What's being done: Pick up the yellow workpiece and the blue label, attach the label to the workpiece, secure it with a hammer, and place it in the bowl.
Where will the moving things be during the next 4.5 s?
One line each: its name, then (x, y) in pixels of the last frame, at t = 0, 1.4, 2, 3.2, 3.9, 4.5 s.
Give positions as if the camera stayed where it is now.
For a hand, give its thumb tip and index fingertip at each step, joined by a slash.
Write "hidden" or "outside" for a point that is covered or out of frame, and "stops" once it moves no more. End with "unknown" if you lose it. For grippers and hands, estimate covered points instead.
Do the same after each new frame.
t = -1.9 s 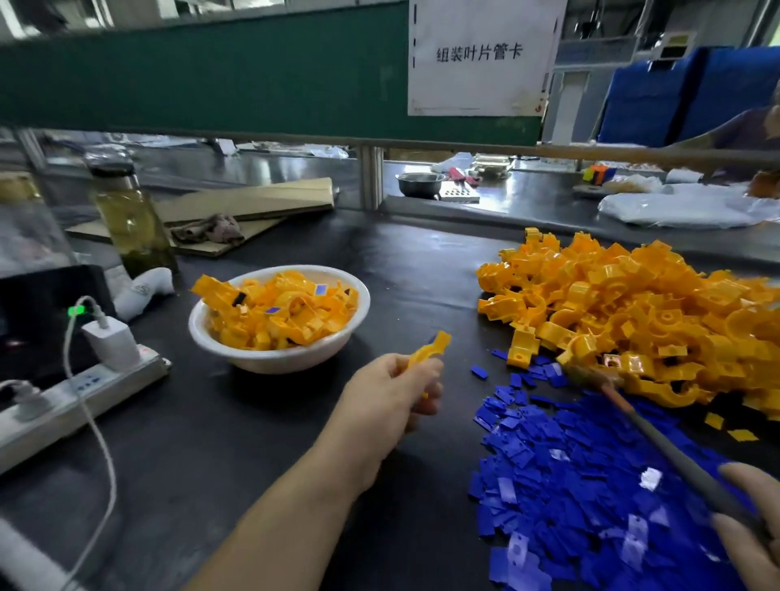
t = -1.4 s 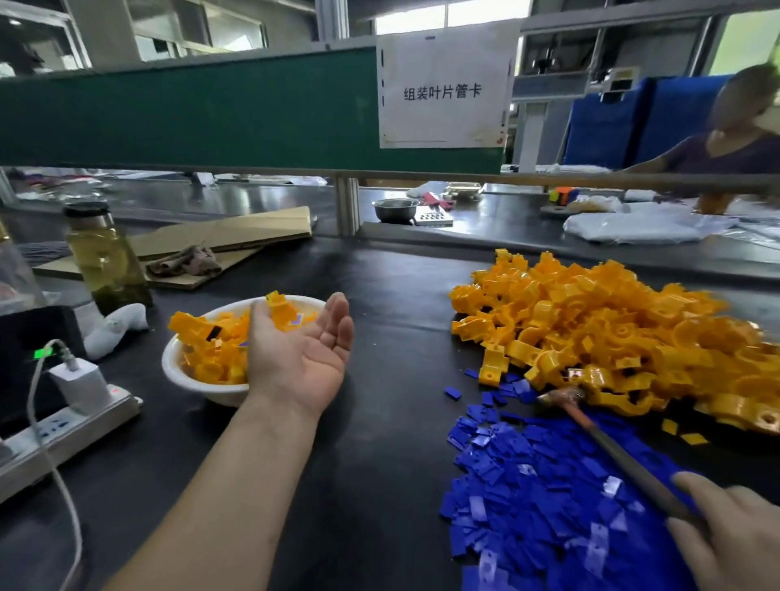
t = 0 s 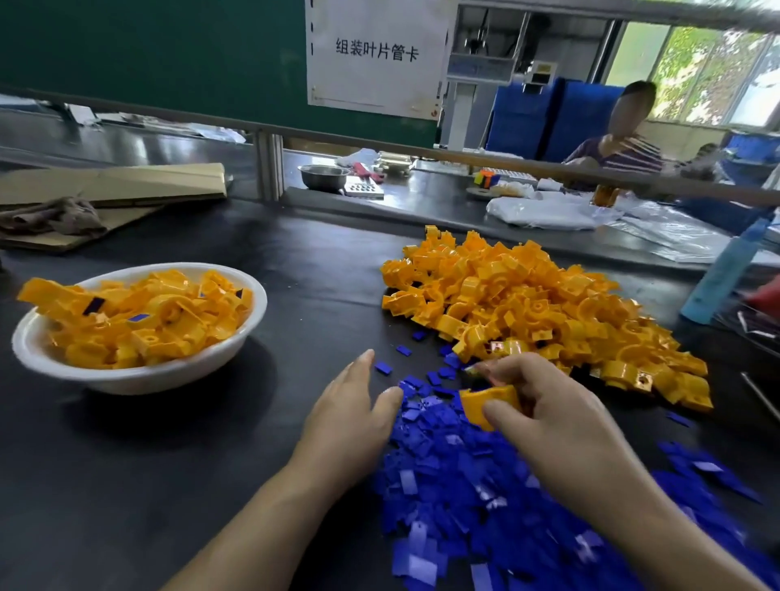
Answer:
yellow plastic pipe clamp: (490, 405) (440, 420) (468, 440) (450, 443) (454, 452) (488, 460)
left hand: (397, 380)/(371, 337) (442, 399)/(440, 388) (469, 427)/(466, 412) (456, 424)/(454, 410) (463, 427)/(458, 415) (496, 443)/(487, 420)
right hand: (478, 397)/(480, 376) (460, 484)/(465, 465) (507, 453)/(500, 445) (495, 480)/(494, 487) (519, 449)/(518, 462) (523, 450)/(512, 438)

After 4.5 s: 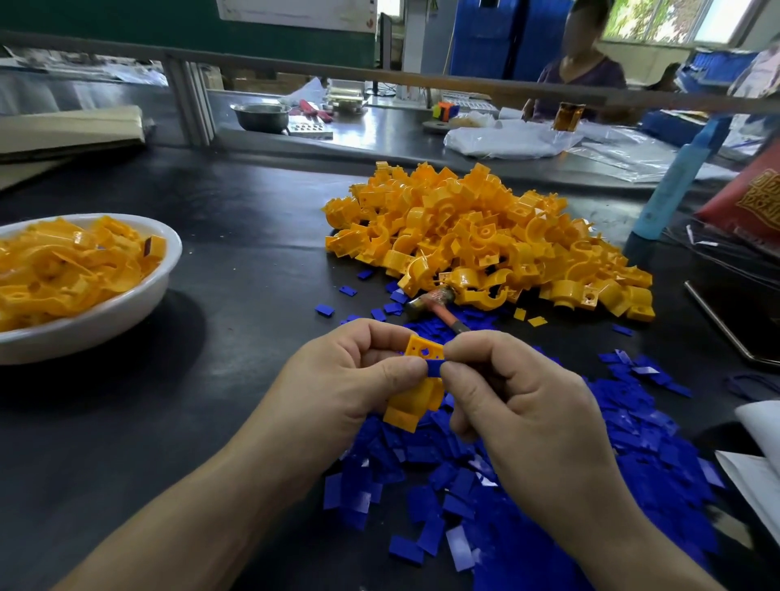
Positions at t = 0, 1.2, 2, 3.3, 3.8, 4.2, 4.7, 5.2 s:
small hammer with dark handle: (448, 317) (448, 317) (448, 317) (369, 380) (349, 380) (459, 353) (476, 366) (492, 379)
yellow plastic pipe clamp: (416, 385) (420, 403) (406, 394) (291, 364) (293, 365) (278, 323) hidden hidden
small blue plastic label: (435, 367) (435, 363) (426, 362) (301, 356) (301, 359) (288, 312) hidden hidden
left hand: (419, 366)/(417, 346) (436, 363)/(434, 363) (406, 351)/(422, 355) (298, 370)/(271, 350) (297, 369)/(270, 354) (293, 325)/(268, 334) (44, 218)/(112, 227) (199, 232)/(256, 251)
right hand: (441, 369)/(430, 358) (438, 370)/(439, 345) (447, 365)/(437, 357) (402, 400)/(387, 361) (378, 405)/(363, 344) (477, 403)/(474, 352) unknown

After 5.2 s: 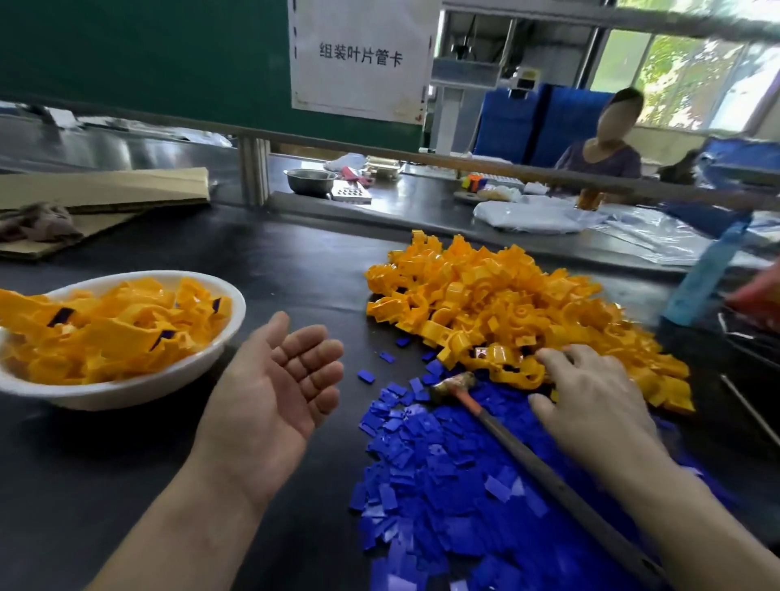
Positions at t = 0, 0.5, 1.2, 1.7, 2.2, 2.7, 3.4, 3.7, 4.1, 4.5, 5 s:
yellow plastic pipe clamp: hidden (526, 387) (475, 457) (480, 462) (442, 444) (471, 461) (414, 418) (421, 431) (446, 466) (469, 480) (475, 489)
yellow plastic pipe clamp: hidden hidden (509, 423) (517, 415) (507, 406) (498, 394) stops
left hand: (289, 314)/(331, 332) (356, 348)/(386, 368) (468, 460)/(472, 417) (486, 470)/(483, 457) (482, 456)/(458, 436) (479, 480)/(475, 432) (416, 418)/(403, 383) (425, 423)/(416, 395) (457, 458)/(444, 423) (480, 469)/(468, 431) (480, 461)/(481, 444)
right hand: (524, 389)/(534, 340) (528, 398)/(523, 393) (514, 426)/(501, 440) (531, 421)/(503, 418) (543, 424)/(569, 369) (498, 457)/(469, 460) (475, 504)/(482, 502) (467, 500)/(475, 486) (506, 451)/(494, 469) (500, 451)/(491, 458) (493, 461)/(489, 440)

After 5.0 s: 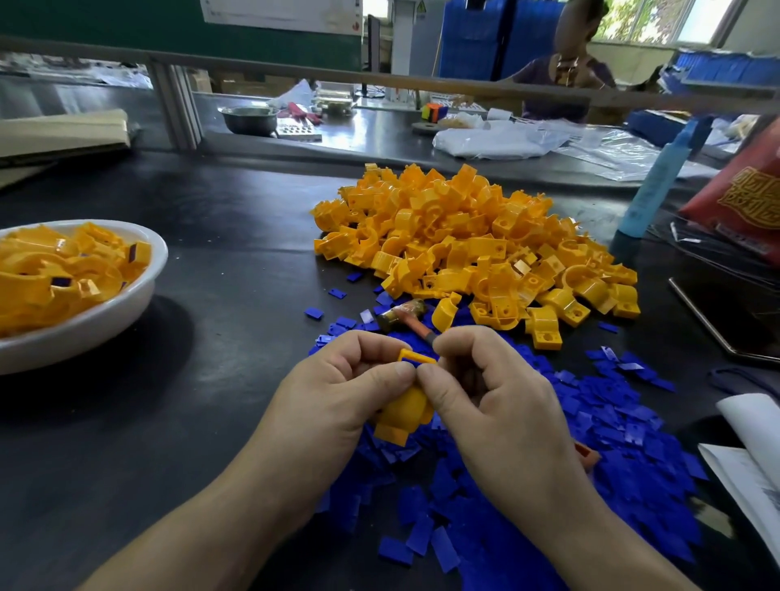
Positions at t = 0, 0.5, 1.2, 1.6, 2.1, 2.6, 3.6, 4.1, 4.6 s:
small hammer with dark handle: (419, 327) (419, 327) (462, 361) (468, 354) (366, 355) (332, 375) (438, 364) (453, 383) (453, 383)
yellow plastic pipe clamp: (405, 400) (410, 407) (282, 365) (257, 365) (278, 366) (281, 366) (63, 235) hidden hidden
small blue plastic label: (414, 363) (414, 363) (298, 339) (272, 361) (290, 358) (291, 358) hidden hidden hidden
yellow plastic pipe clamp: hidden hidden hidden hidden hidden hidden hidden (538, 329) (551, 301)
left hand: (409, 372)/(414, 357) (408, 371)/(412, 362) (289, 320)/(290, 329) (288, 364)/(241, 339) (291, 375)/(271, 351) (290, 373)/(268, 353) (40, 221)/(119, 230) (135, 246)/(226, 261) (218, 262)/(281, 291)
right hand: (419, 369)/(417, 350) (431, 371)/(409, 352) (474, 370)/(489, 335) (480, 364)/(479, 367) (396, 388)/(387, 388) (364, 396)/(358, 369) (465, 423)/(462, 387) (502, 351)/(524, 321) (519, 333)/(517, 314)

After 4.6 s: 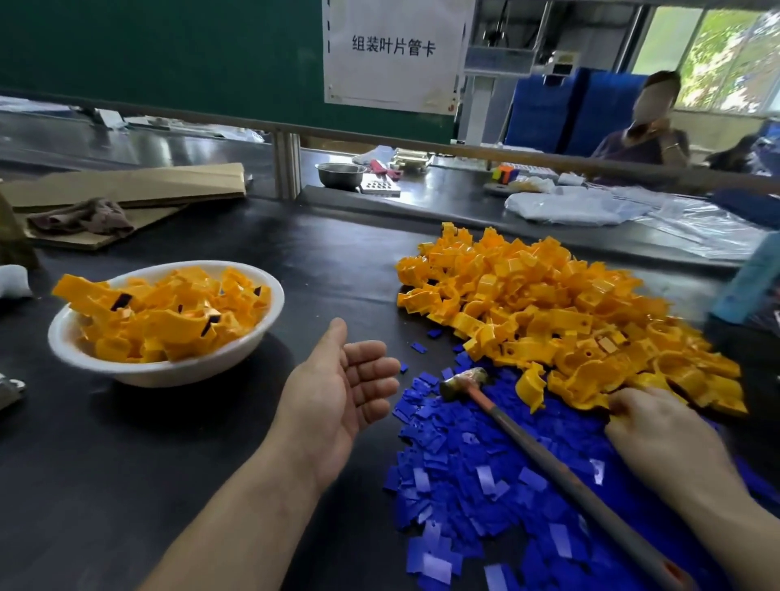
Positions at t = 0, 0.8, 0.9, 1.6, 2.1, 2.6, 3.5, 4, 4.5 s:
yellow plastic pipe clamp: (646, 389) (517, 432) (523, 441) (472, 422) (479, 455) (514, 509) (516, 484) (518, 492) (522, 500)
small blue plastic label: hidden hidden hidden hidden hidden (547, 471) (524, 448) (524, 449) hidden
left hand: (344, 319)/(389, 348) (479, 429)/(500, 420) (498, 443)/(510, 427) (472, 432)/(479, 395) (484, 440)/(479, 428) (534, 483)/(526, 464) (526, 457)/(521, 437) (517, 451)/(524, 443) (513, 450)/(523, 445)
right hand: (607, 416)/(605, 395) (547, 451)/(532, 396) (576, 432)/(547, 400) (495, 524)/(503, 492) (536, 454)/(529, 446) (551, 442)/(538, 435) (536, 457)/(519, 444) (530, 455)/(521, 438) (543, 458)/(524, 447)

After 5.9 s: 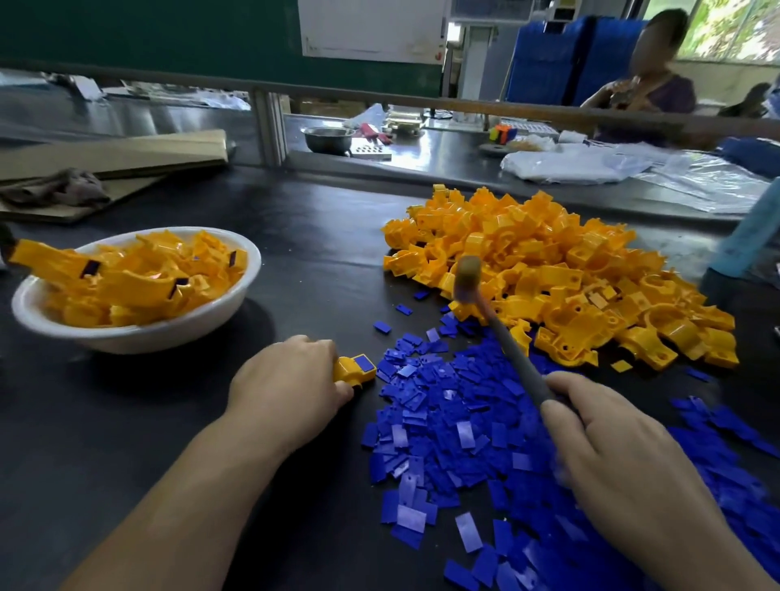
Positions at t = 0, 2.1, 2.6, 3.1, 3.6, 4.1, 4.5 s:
small hammer with dark handle: (514, 356) hidden (553, 420) stops
yellow plastic pipe clamp: (520, 336) (520, 336) (520, 336) (574, 336) (509, 401) (464, 397) (428, 373)

